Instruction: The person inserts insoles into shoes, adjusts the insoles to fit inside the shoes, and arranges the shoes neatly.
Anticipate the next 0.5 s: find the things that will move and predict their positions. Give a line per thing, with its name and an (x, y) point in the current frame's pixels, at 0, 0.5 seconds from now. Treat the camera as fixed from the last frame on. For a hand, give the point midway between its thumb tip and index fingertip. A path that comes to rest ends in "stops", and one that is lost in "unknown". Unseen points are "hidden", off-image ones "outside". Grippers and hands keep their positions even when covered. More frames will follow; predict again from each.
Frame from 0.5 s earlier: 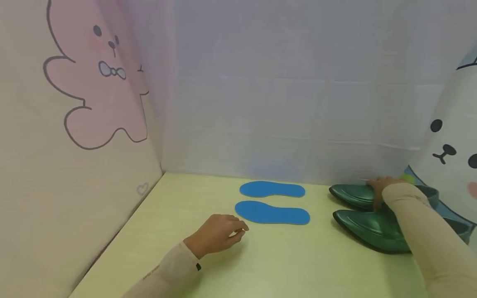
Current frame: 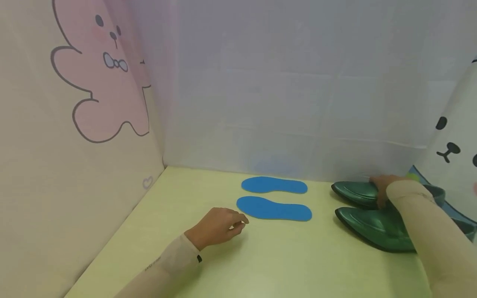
green metallic loafer: (380, 195) (373, 179)
right hand: (375, 196) (366, 179)

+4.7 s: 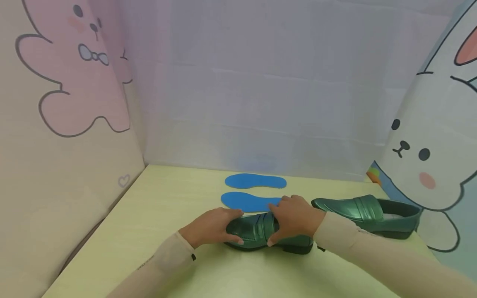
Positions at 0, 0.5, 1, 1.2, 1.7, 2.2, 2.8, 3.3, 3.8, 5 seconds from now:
left hand: (243, 228) (242, 231) (237, 230) (233, 230) (246, 221) (267, 226) (262, 225) (254, 220) stops
right hand: (269, 225) (292, 226) (289, 226) (285, 225) stops

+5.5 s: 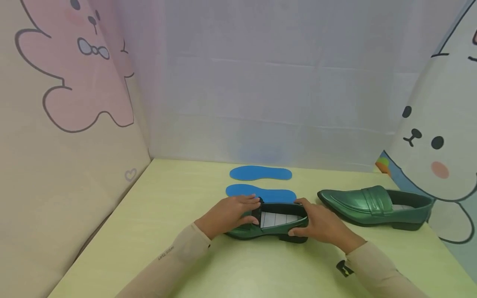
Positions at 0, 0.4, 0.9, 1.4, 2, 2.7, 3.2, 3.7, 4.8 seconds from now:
blue insole: (261, 172) (261, 172) (261, 172) (261, 172) (261, 172) (261, 172) (263, 175) (263, 176) (274, 171)
right hand: (291, 217) (291, 217) (292, 217) (282, 177) (265, 163) (261, 174) (262, 176) (264, 179) (277, 172)

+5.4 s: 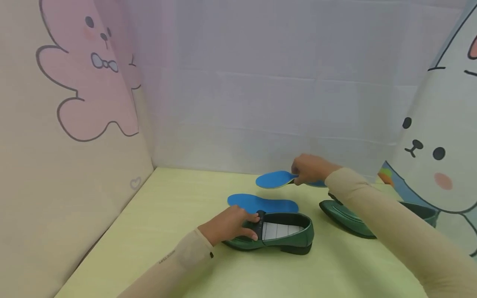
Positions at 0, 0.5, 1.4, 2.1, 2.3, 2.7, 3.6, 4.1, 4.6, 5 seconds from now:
blue insole: (290, 178) (300, 184) (299, 211) (285, 219) (282, 220) (276, 224) (275, 224) (272, 226) stops
right hand: (295, 181) (312, 187) (316, 205) (296, 216) (292, 219) (286, 223) (286, 224) (283, 227) (278, 228) (275, 229)

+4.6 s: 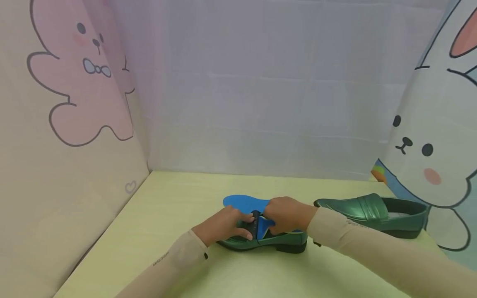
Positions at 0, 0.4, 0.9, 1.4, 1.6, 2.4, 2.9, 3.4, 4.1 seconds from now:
right hand: (272, 228) (269, 229) (264, 229) (261, 229) (260, 229) (260, 233) (259, 232) (263, 235) (268, 234)

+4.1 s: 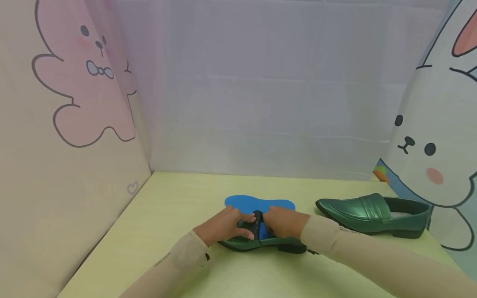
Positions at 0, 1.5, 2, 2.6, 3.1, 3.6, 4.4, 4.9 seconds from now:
left hand: (255, 229) (255, 229) (257, 226) (271, 227) (271, 228) (251, 228) (247, 230) (232, 223)
right hand: (270, 234) (281, 220) (288, 225) (288, 225) (288, 224) (289, 225) (251, 222) (252, 230)

